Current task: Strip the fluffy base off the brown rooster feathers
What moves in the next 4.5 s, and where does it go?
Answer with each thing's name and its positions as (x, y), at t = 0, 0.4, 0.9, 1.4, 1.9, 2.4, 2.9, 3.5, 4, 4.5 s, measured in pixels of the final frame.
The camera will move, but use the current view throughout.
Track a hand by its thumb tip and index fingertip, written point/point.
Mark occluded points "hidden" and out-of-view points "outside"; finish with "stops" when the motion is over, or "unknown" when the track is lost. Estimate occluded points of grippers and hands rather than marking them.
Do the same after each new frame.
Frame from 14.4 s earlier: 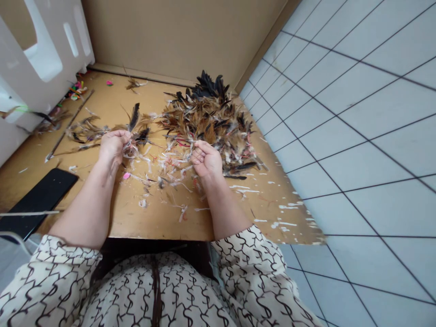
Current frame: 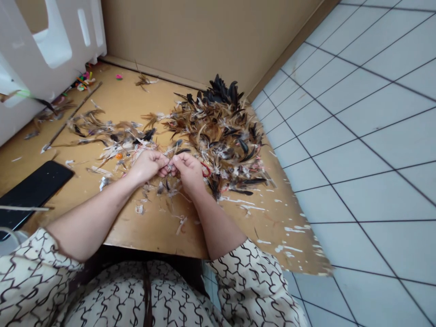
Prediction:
left hand: (172, 162)/(170, 166) (169, 164)/(164, 168) (166, 160)/(163, 165) (164, 164)/(164, 168) (167, 158)/(171, 153) (165, 162)/(165, 166) (167, 167)/(167, 171) (168, 170)/(168, 174) (174, 166)/(170, 169) (169, 172)/(169, 164)
right hand: (171, 153)/(173, 163) (165, 159)/(170, 167) (164, 165)/(169, 165) (162, 174)/(164, 171) (165, 167)/(169, 167) (165, 167)/(170, 167) stops

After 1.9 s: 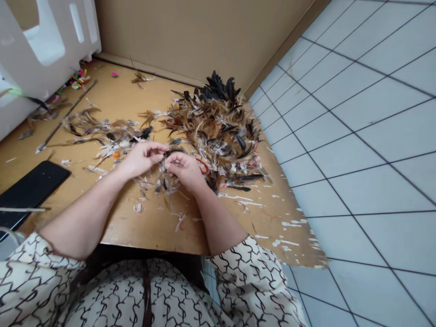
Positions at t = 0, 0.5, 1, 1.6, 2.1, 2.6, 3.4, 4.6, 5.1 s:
small bunch of dark and brown rooster feathers: (172, 151) (171, 152) (171, 153) (172, 151) (171, 150) (170, 151) (167, 169) (166, 150) (166, 145)
left hand: (164, 155)/(169, 151) (162, 160)/(162, 164) (164, 165)/(164, 169) (166, 168)/(165, 172) (172, 164)/(167, 167) (167, 169)/(166, 162) (163, 170)/(167, 165) (169, 168)/(167, 164) (174, 165)/(166, 164)

